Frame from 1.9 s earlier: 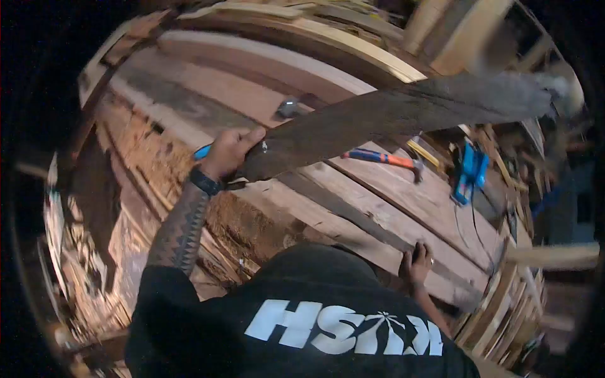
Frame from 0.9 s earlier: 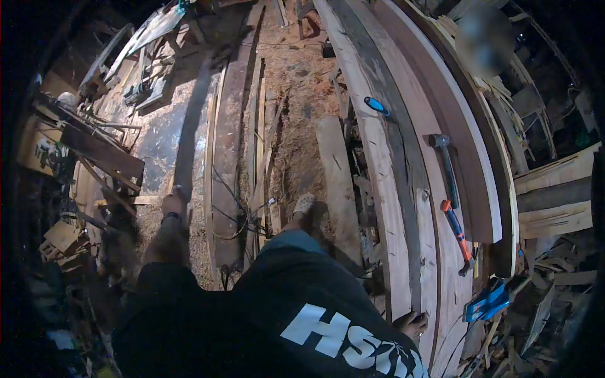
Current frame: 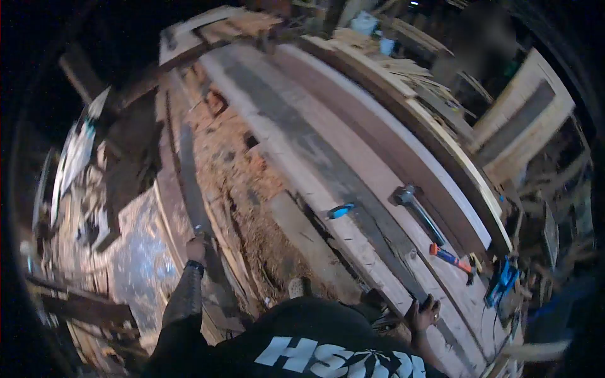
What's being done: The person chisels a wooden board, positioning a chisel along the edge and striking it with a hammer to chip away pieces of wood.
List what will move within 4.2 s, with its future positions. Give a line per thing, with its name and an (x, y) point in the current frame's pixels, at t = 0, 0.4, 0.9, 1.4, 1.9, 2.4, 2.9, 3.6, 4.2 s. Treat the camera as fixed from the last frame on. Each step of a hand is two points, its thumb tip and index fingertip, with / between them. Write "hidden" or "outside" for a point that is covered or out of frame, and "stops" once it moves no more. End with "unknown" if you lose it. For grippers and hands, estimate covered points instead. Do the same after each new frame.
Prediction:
long dark wood strip: (196, 208) (250, 131) (425, 86) hidden hidden hidden hidden hidden hidden
orange and blue claw hammer: (455, 261) (455, 261) (455, 261) (455, 261) (455, 261) (455, 261) (425, 277) (438, 293) (453, 261)
left hand: (203, 236)/(204, 237) (249, 144)/(256, 147) (439, 120)/(429, 118) (414, 289)/(426, 276) (417, 295)/(426, 282) (451, 271)/(453, 258) (422, 292)/(414, 294) (435, 316)/(431, 309) (463, 267)/(462, 269)
right hand: (416, 303)/(432, 296) (418, 304)/(434, 298) (418, 303)/(434, 299) (421, 303)/(435, 298) (439, 313)/(450, 306) (444, 314)/(452, 307) (444, 314)/(451, 311) (441, 314)/(448, 312) (440, 314)/(445, 311)

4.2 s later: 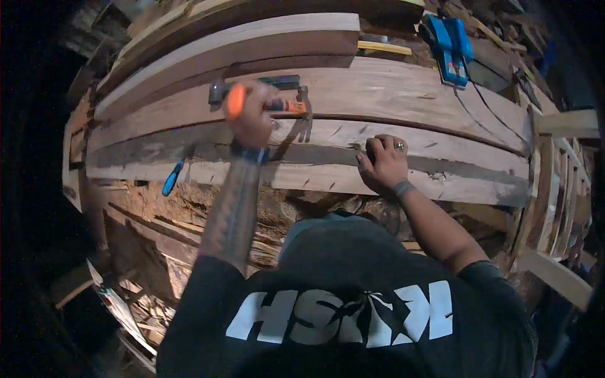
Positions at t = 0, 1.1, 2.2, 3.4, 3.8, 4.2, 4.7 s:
orange and blue claw hammer: (279, 104) (307, 158) (309, 167) (305, 167) (306, 162) stops
dark metal club hammer: (257, 83) (257, 83) (257, 83) (261, 80) (374, 53) (384, 68) (386, 102)
left hand: (277, 106)/(278, 109) (317, 217)/(299, 213) (306, 225)/(304, 223) (319, 220)/(305, 220) (320, 219)/(304, 218) (321, 218)/(307, 213) (320, 212)/(306, 211)
right hand: (362, 159)/(371, 148) (358, 156)/(367, 147) (358, 157)/(367, 147) (273, 93)/(276, 98) (362, 67)/(360, 67) (376, 79)/(366, 75) (381, 113)/(374, 113)

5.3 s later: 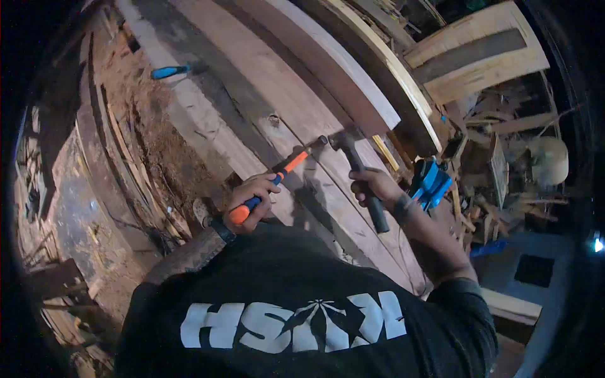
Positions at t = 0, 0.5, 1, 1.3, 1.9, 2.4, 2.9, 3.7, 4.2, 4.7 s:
orange and blue claw hammer: (284, 171) (284, 169) (293, 157) (308, 147) (286, 162) (320, 151) (277, 157) (346, 112) (316, 131) (290, 148)
dark metal club hammer: (359, 173) (354, 196) stops
left hand: (271, 205)/(270, 197) (259, 233)/(262, 210) (277, 214)/(258, 213) (307, 198)/(290, 196) (277, 202)/(258, 210) (315, 188)/(298, 190) (280, 229)/(273, 217) (366, 94)/(349, 97) (368, 123)/(349, 119) (358, 118)/(341, 113)
right hand: (352, 174)/(354, 177) (349, 203)/(355, 189) (285, 227)/(277, 219) (287, 224)/(279, 215) (275, 234)/(269, 224) (279, 229)/(275, 216) (275, 222)/(271, 206) (282, 221)/(280, 205) (297, 176)/(305, 164) (290, 154)/(297, 161)

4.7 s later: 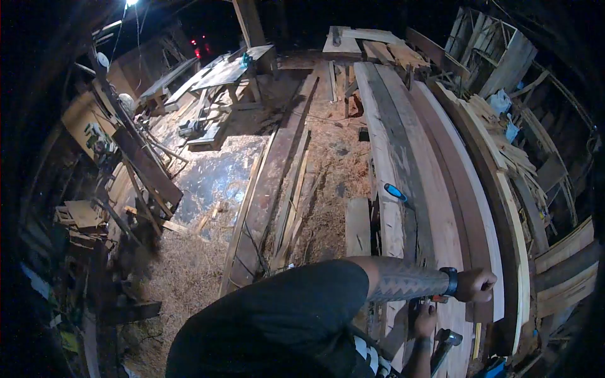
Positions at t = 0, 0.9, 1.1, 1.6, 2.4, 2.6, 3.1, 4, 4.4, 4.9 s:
orange and blue claw hammer: (442, 297) (452, 291) (452, 291) (457, 294) (454, 297) (454, 299) (453, 297) (447, 290) (425, 282) (444, 259)
thin pale wood splinter: hidden (439, 293) (448, 304) (451, 331) (413, 350) (433, 345) (472, 377) stops
left hand: (486, 298)/(479, 291) (488, 287)/(479, 280) (490, 292)/(483, 284) (489, 292)/(480, 285) (488, 295)/(480, 290) (489, 298)/(480, 293) (486, 293)/(478, 288) (450, 264)/(447, 265) (400, 281)/(408, 276) (419, 263)/(425, 256)
right hand: (426, 302)/(424, 310) (430, 298)/(421, 310) (440, 311)/(427, 317) (439, 336)/(425, 337) (397, 371)/(393, 374) (438, 360)/(442, 362) (422, 369)/(423, 372) (431, 364)/(446, 358) (416, 349)/(431, 344) (414, 345)/(430, 340)

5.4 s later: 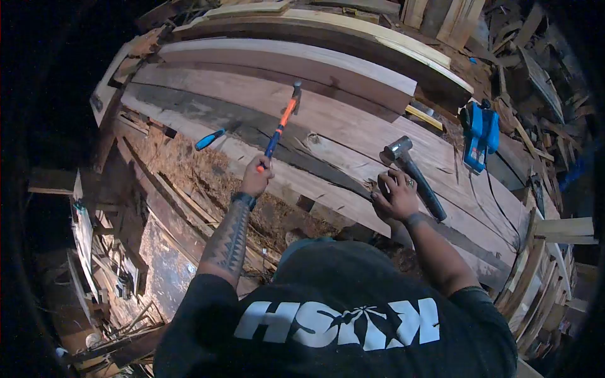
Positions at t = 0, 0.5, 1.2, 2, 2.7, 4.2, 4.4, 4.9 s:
orange and blue claw hammer: (279, 130) (278, 146) (297, 152) (289, 161) (296, 138) (300, 100) (286, 97) (256, 110)
left hand: (271, 170)/(267, 165) (265, 190)/(261, 184) (261, 179)/(265, 174) (264, 198)/(267, 194) (285, 149)/(287, 131) (328, 171)/(327, 158) (321, 164)/(319, 152) (319, 158)/(322, 154)
right hand: (377, 195)/(384, 176) (378, 195)/(384, 176) (376, 195)/(383, 176) (335, 166)/(342, 140) (282, 157)/(280, 143) (283, 105)/(297, 99) (270, 106)/(285, 98) (246, 120)/(258, 113)

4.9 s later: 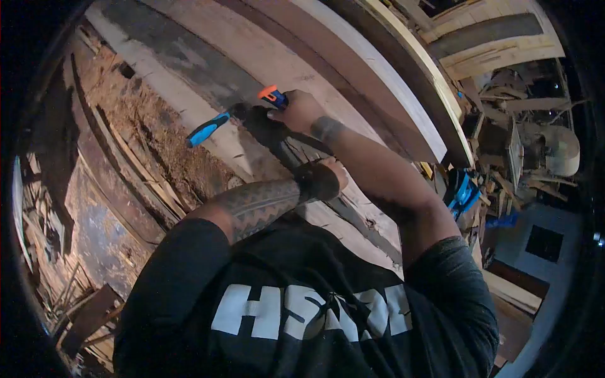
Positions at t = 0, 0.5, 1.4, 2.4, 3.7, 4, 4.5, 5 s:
orange and blue claw hammer: (288, 107) (314, 111) (301, 135) (322, 139) (309, 152) (319, 162) (333, 159) (352, 134)
left hand: (336, 187)/(336, 180) (331, 192)/(334, 186) (291, 123)/(298, 117) (301, 81)/(303, 103) (287, 139)/(287, 151) (290, 170)/(294, 174) (307, 180)/(300, 185) (369, 135)/(364, 143)
right hand: (272, 117)/(286, 108) (292, 108)/(301, 97) (282, 153)/(285, 131) (342, 168)/(349, 154) (353, 150)/(358, 143) (348, 144)/(353, 126) (347, 142)/(350, 126) (359, 135)/(351, 126)

